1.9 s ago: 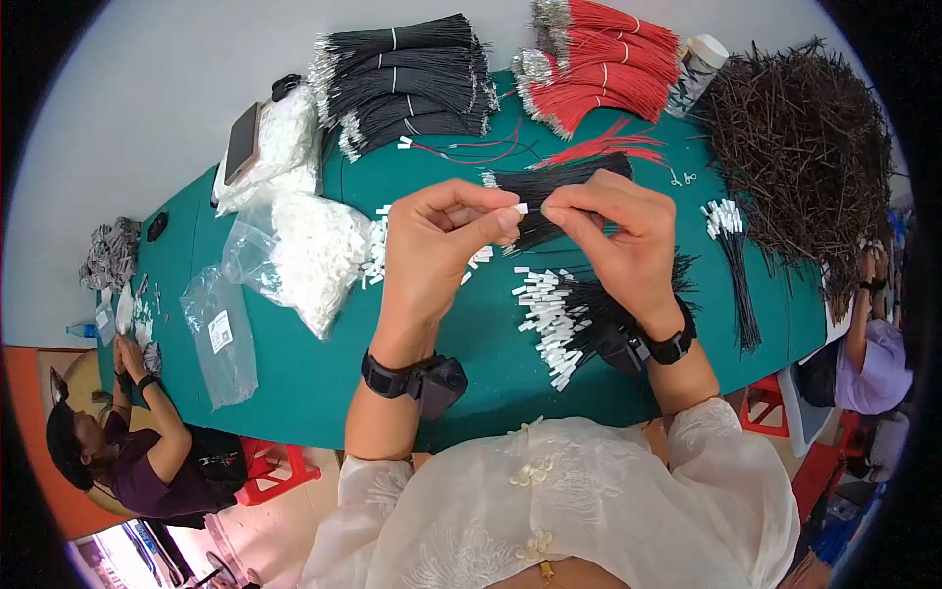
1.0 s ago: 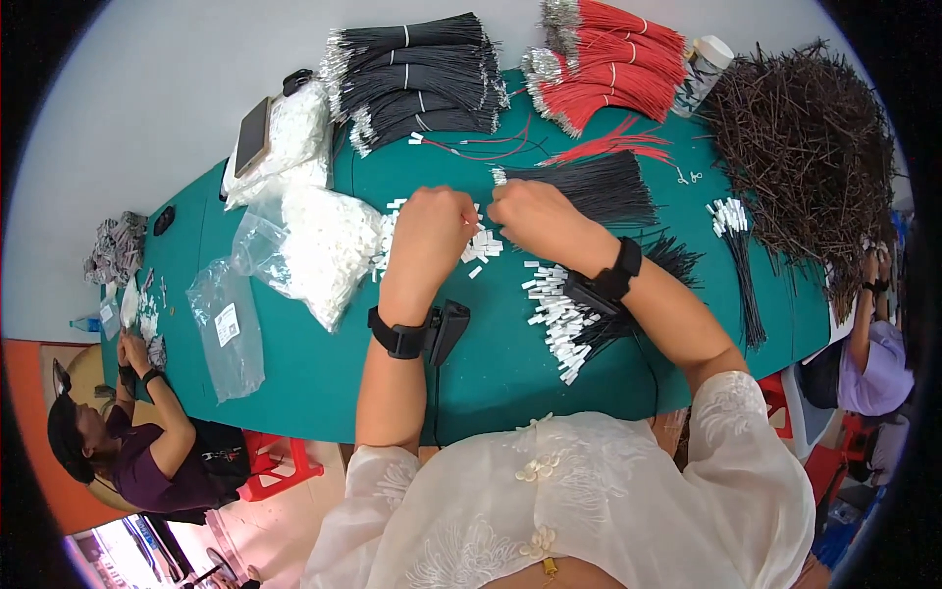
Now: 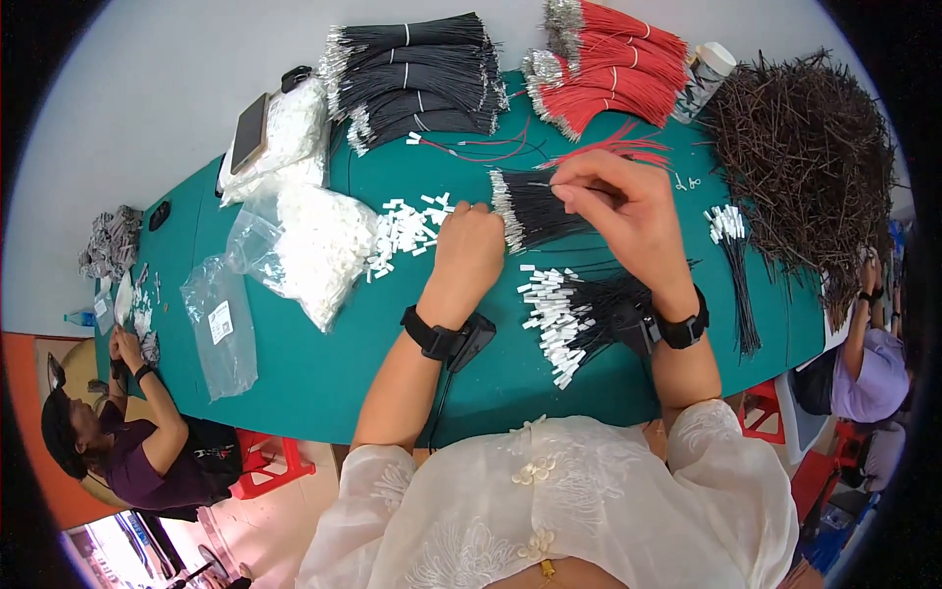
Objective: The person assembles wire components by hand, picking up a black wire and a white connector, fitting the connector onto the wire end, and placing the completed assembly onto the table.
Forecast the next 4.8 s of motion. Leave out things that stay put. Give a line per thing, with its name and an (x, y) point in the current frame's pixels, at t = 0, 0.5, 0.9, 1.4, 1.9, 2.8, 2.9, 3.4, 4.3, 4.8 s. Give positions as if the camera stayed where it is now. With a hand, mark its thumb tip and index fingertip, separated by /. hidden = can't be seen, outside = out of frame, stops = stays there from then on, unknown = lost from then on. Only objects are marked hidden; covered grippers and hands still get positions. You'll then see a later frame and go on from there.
black wire: (567, 184) (565, 192) (562, 199) (557, 198) (558, 198) (560, 198) (560, 198) (549, 204) (543, 212) (542, 209)
small white connector: hidden hidden (491, 190) (511, 199) (512, 196) (512, 194) (512, 194) (518, 200) (525, 211) (524, 209)
left hand: (491, 238)/(487, 235) (473, 200)/(464, 198) (492, 198)/(487, 187) (506, 206)/(508, 187) (507, 202)/(508, 183) (505, 204)/(500, 182) (505, 204)/(500, 182) (510, 208)/(504, 188) (515, 217)/(512, 202) (514, 214)/(511, 201)
right hand: (569, 194)/(563, 182) (560, 197)/(556, 189) (557, 208)/(554, 197) (567, 203)/(567, 191) (570, 201)/(572, 192) (572, 201)/(576, 193) (572, 201)/(576, 194) (562, 206)/(564, 198) stops

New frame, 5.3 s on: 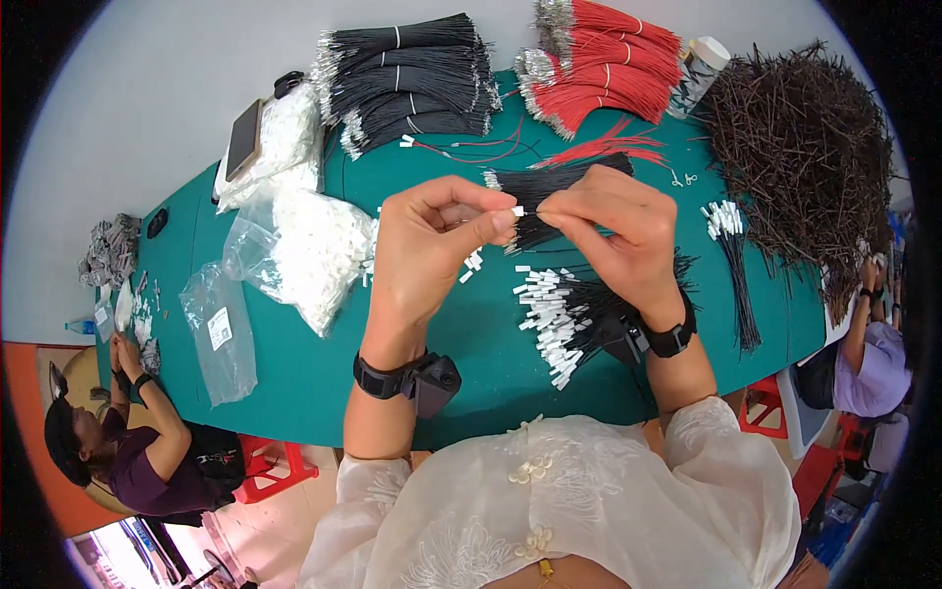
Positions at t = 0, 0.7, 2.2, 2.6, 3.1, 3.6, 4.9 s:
black wire: (536, 212) (558, 208) (540, 213) (539, 213) (575, 294) hidden hidden
small white connector: (517, 211) (497, 199) (525, 213) (526, 213) hidden hidden hidden
left hand: (507, 216)/(505, 200) (486, 208)/(480, 187) (516, 217)/(511, 204) (516, 216)/(512, 206) (487, 236)/(486, 228) (470, 263)/(477, 252) (484, 181)/(487, 175)
right hand: (553, 216)/(553, 204) (575, 211)/(576, 199) (553, 214)/(554, 202) (553, 215)/(555, 206) (575, 285)/(576, 278) (559, 249)/(565, 245) (557, 192)/(556, 183)

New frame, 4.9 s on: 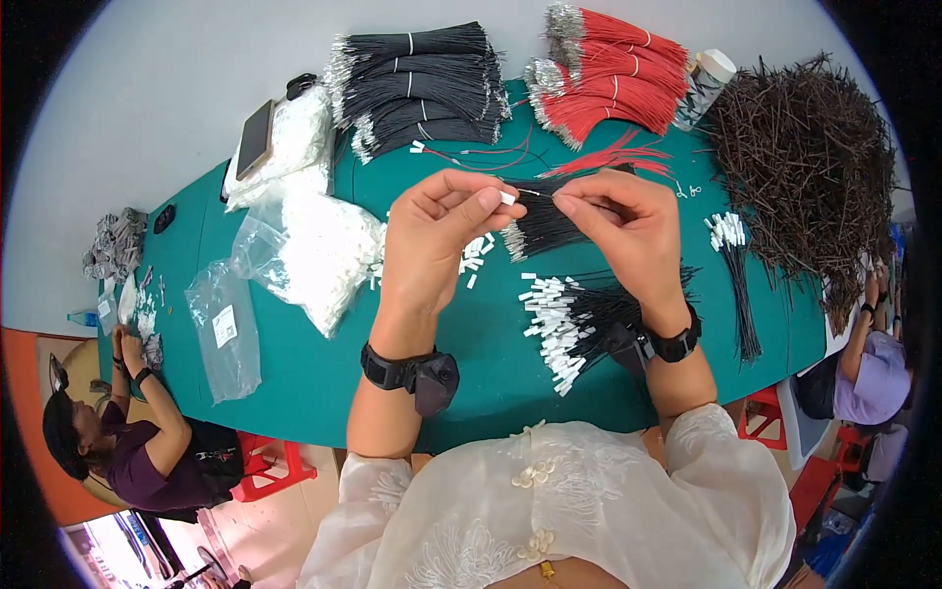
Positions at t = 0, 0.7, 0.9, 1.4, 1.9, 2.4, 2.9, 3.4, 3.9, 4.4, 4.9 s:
black wire: (553, 196) (552, 203) (553, 202) (558, 198) (551, 204) (546, 209) (544, 216) (569, 288) hidden hidden hidden
small white connector: (506, 197) (507, 196) (509, 195) (510, 193) (521, 203) (525, 208) (529, 215) hidden hidden hidden hidden
left hand: (494, 190)/(497, 184) (487, 185)/(491, 189) (492, 188)/(494, 188) (506, 202)/(500, 182) (512, 211)/(508, 191) (516, 217)/(512, 202) (521, 224)/(518, 205) (475, 228)/(472, 213) (477, 238)/(481, 226) (496, 209)/(492, 200) (502, 210)/(501, 192)
right hand: (565, 202)/(564, 194) (561, 208)/(565, 201) (560, 206)/(563, 199) (567, 203)/(569, 194) (564, 206)/(565, 195) (560, 206)/(561, 196) (554, 215)/(556, 205) (575, 276)/(576, 270) (550, 238)/(553, 232) (547, 234)/(550, 228) (563, 209)/(563, 208)

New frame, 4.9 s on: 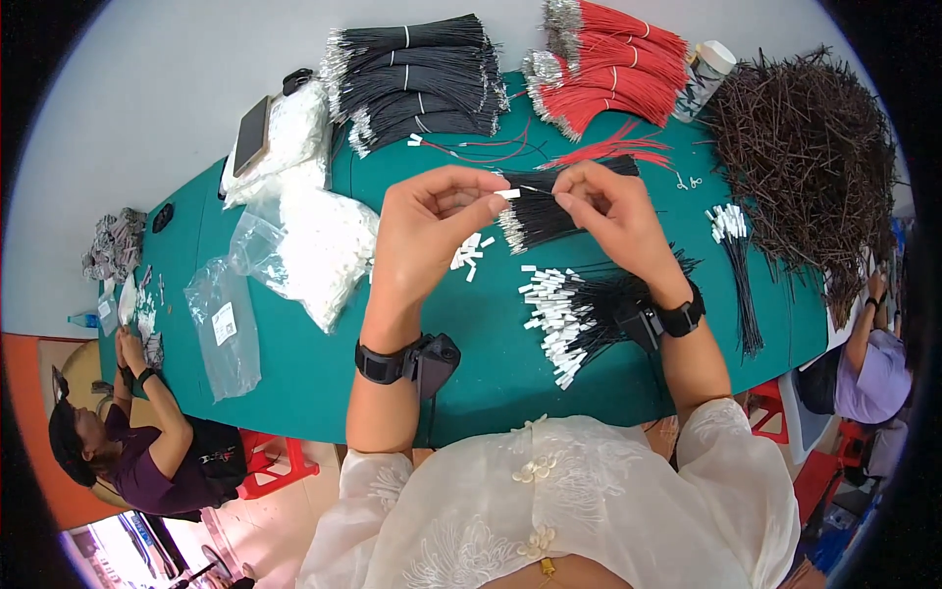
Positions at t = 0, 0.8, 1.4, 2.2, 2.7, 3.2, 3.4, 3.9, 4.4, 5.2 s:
black wire: (551, 191) (563, 201) (551, 206) (549, 212) (573, 264) hidden hidden hidden hidden hidden
small white connector: (508, 193) (515, 199) (523, 204) (535, 212) (550, 266) hidden hidden hidden hidden hidden
small white connector: hidden hidden hidden hidden hidden hidden hidden (474, 172) (498, 177) (512, 193)
left hand: (500, 201)/(500, 183) (505, 207)/(505, 187) (514, 213)/(508, 194) (523, 217)/(518, 205) (474, 212)/(469, 201) (483, 236)/(482, 226) (491, 227)/(490, 219) (483, 174)/(490, 164) (485, 175)/(492, 168) (495, 183)/(501, 185)
right hand: (563, 201)/(563, 199) (575, 206)/(577, 197) (564, 212)/(566, 200) (561, 214)/(562, 203) (579, 265)/(579, 259) (556, 231)/(556, 223) (555, 226)/(556, 220) (560, 198)/(561, 197) (563, 194)/(563, 186) (567, 205)/(566, 192)

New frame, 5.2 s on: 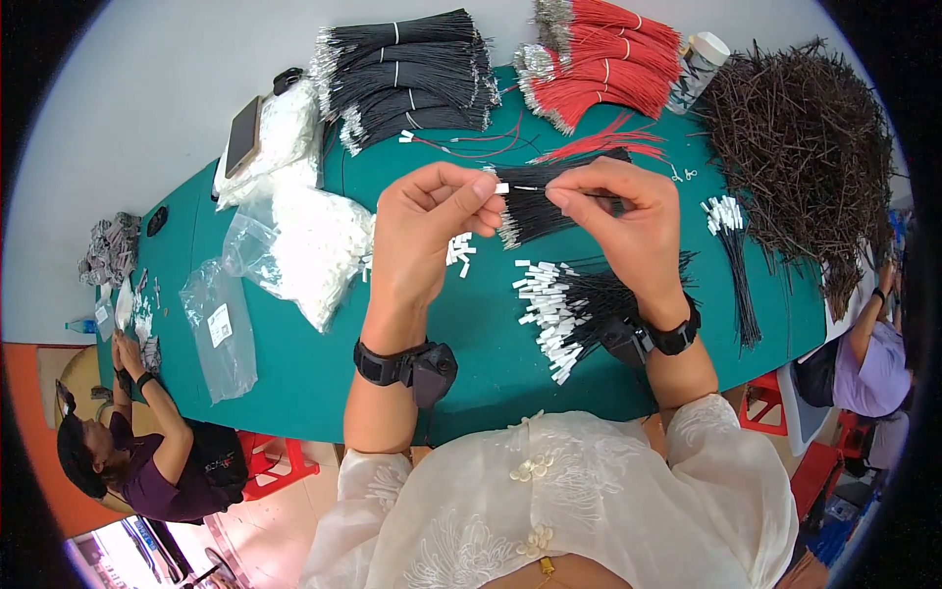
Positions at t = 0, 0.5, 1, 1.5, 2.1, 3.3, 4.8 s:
black wire: (551, 188) (545, 192) (548, 188) (547, 193) (537, 203) hidden hidden
small white connector: (502, 188) (505, 190) (503, 186) (505, 188) (522, 203) hidden hidden
bunch of black wires with white connectors: (587, 308) (587, 308) (587, 308) (587, 308) (587, 308) (599, 311) (653, 267)
left hand: (484, 179)/(490, 180) (486, 183)/(491, 182) (497, 195)/(492, 175) (497, 199)/(495, 177) (516, 212)/(510, 194) (514, 213)/(512, 202) (499, 211)/(500, 203)
right hand: (558, 199)/(557, 186) (560, 200)/(557, 185) (564, 197)/(563, 182) (563, 200)/(561, 186) (556, 208)/(554, 194) (612, 336)/(596, 277) (666, 301)/(673, 277)

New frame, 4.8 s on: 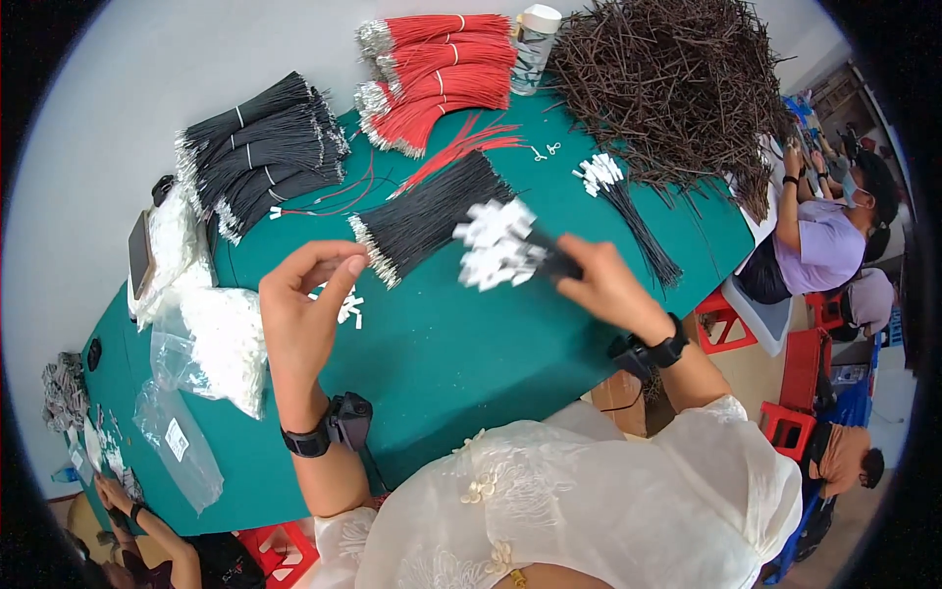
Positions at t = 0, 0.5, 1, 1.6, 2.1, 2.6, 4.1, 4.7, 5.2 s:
bunch of black wires with white connectors: (536, 253) (618, 205) (612, 220) stops
loose bunch of metal-tipped black wires: (433, 215) (433, 215) (433, 215) (420, 235) (377, 242) stops
black wire: hidden hidden hidden hidden hidden (412, 240) (378, 231) (376, 237) (376, 239)
left hand: (358, 260)/(358, 250) (350, 259)/(349, 248) (306, 246)/(305, 239) (338, 312)/(331, 305) (363, 323)/(358, 317) (334, 275)/(327, 274) (325, 261)/(323, 245) stops
right hand: (563, 280)/(562, 254) (619, 229)/(639, 197) (473, 248)/(454, 191) (444, 258)/(426, 217) (434, 265)/(424, 256) (415, 243)/(413, 237) (393, 235)/(384, 225) stops

